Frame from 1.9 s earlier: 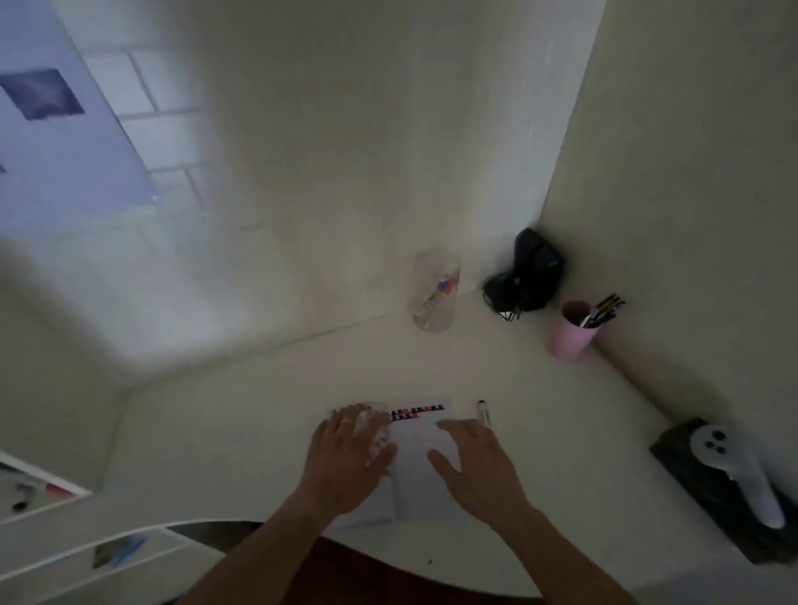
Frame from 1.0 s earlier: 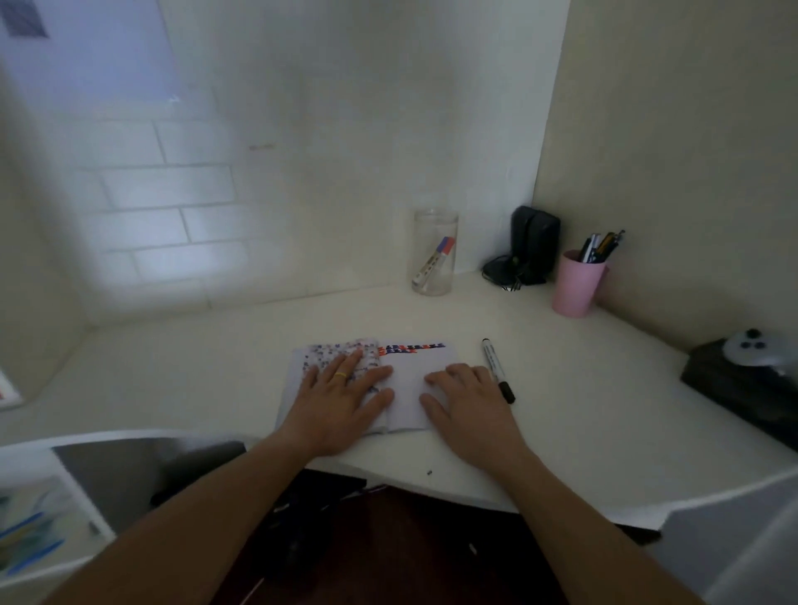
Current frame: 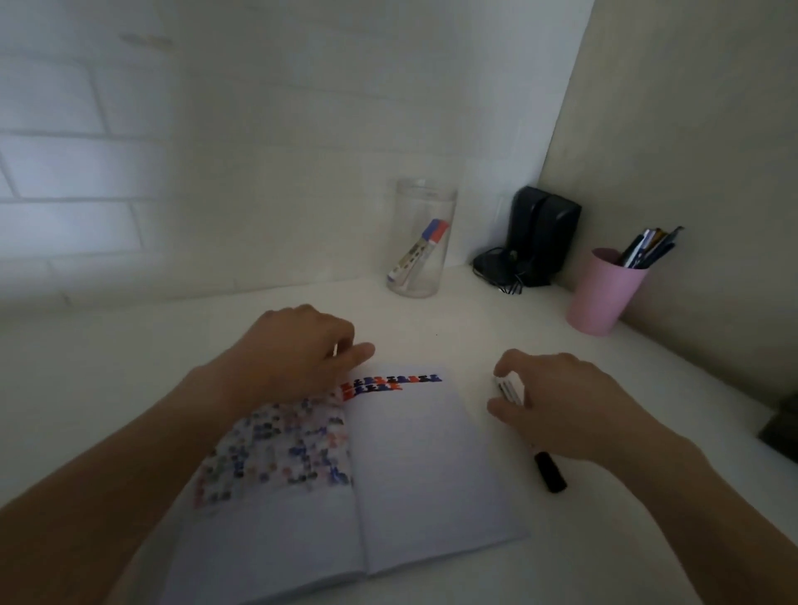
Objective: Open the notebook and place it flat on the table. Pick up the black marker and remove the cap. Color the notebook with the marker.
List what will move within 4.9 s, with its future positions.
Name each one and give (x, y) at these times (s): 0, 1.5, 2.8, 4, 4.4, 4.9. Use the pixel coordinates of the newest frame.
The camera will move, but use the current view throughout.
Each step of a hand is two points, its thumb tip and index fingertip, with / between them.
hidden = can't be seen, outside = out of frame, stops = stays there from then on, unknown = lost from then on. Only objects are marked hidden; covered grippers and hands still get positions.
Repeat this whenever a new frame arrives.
black whiteboard marker: (512, 399) (459, 316) (488, 301) (483, 360) stops
black marker cap: (550, 473) (379, 333) hidden (354, 349) stops
left hand: (376, 342)/(341, 358) (410, 336)/(389, 345) (377, 338)/(370, 369) (359, 391)/(357, 376) stops
right hand: (487, 400)/(495, 368) (430, 304)/(410, 322) (450, 298)/(444, 309) (425, 376)/(424, 378) stops

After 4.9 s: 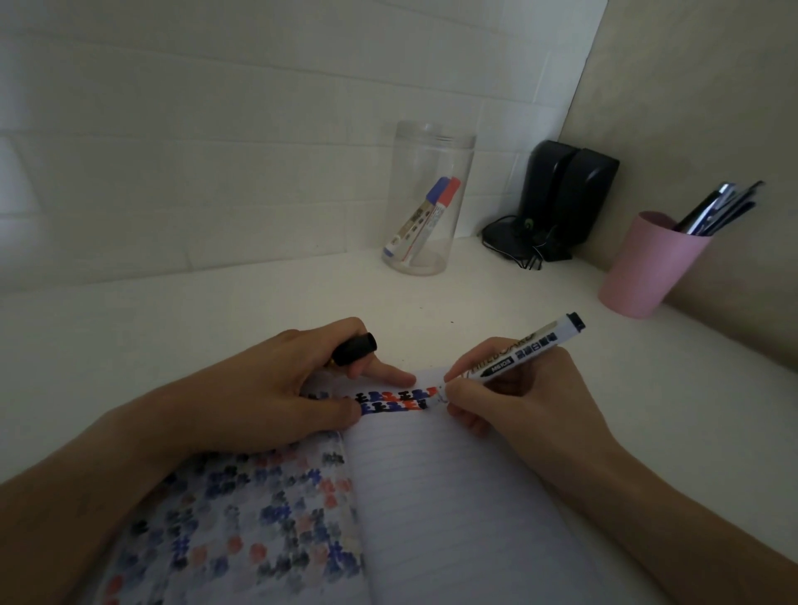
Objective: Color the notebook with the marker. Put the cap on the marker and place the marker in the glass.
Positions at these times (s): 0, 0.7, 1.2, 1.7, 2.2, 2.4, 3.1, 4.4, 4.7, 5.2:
black whiteboard marker: (511, 355) (532, 342) (499, 329) (464, 329) (457, 337) (458, 339) (446, 348) (440, 331) (490, 129) (431, 160)
black marker cap: (354, 349) (355, 349) (352, 315) (351, 321) (353, 321) (353, 321) (358, 326) (416, 313) (530, 67) (449, 98)
left hand: (365, 403)/(359, 385) (352, 400)/(348, 384) (361, 323)/(369, 316) (353, 335)/(350, 311) (353, 333)/(353, 307) (352, 333)/(358, 305) (360, 336)/(366, 312) (374, 349)/(373, 292) (352, 325)/(357, 298) (359, 326)/(364, 305)
right hand: (451, 387)/(450, 388) (465, 355)/(464, 342) (503, 333)/(482, 329) (492, 341)/(478, 328) (481, 344)/(466, 330) (503, 351)/(467, 323) (468, 367)/(456, 337) (443, 348)/(427, 263) (498, 120)/(539, 37) (449, 94)/(446, 84)

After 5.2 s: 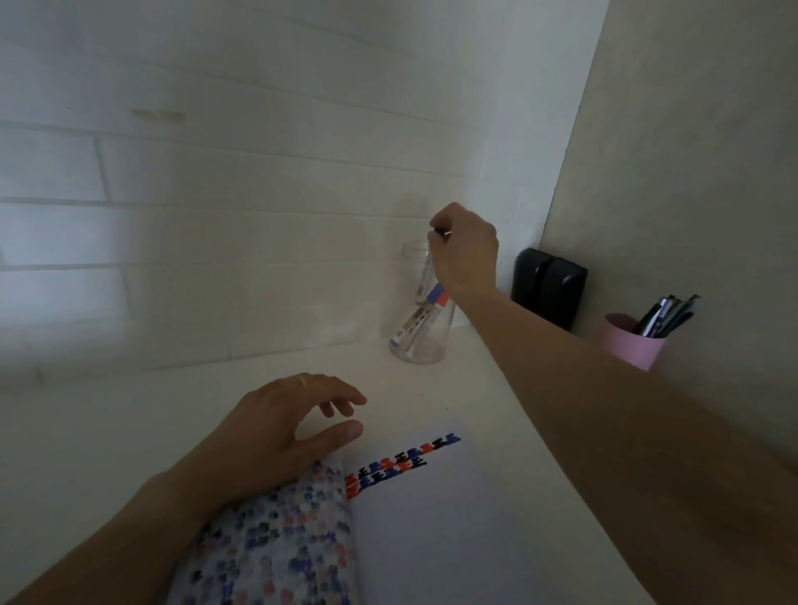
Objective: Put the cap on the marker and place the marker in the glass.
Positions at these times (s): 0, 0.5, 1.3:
black whiteboard marker: (428, 274) (423, 328) (423, 328)
black marker cap: (440, 232) (409, 287) (409, 287)
left hand: (365, 418)/(370, 399) (360, 417)/(369, 400) (354, 463)/(367, 467)
right hand: (440, 231)/(438, 223) (436, 250)/(428, 244) (434, 484)/(431, 479)

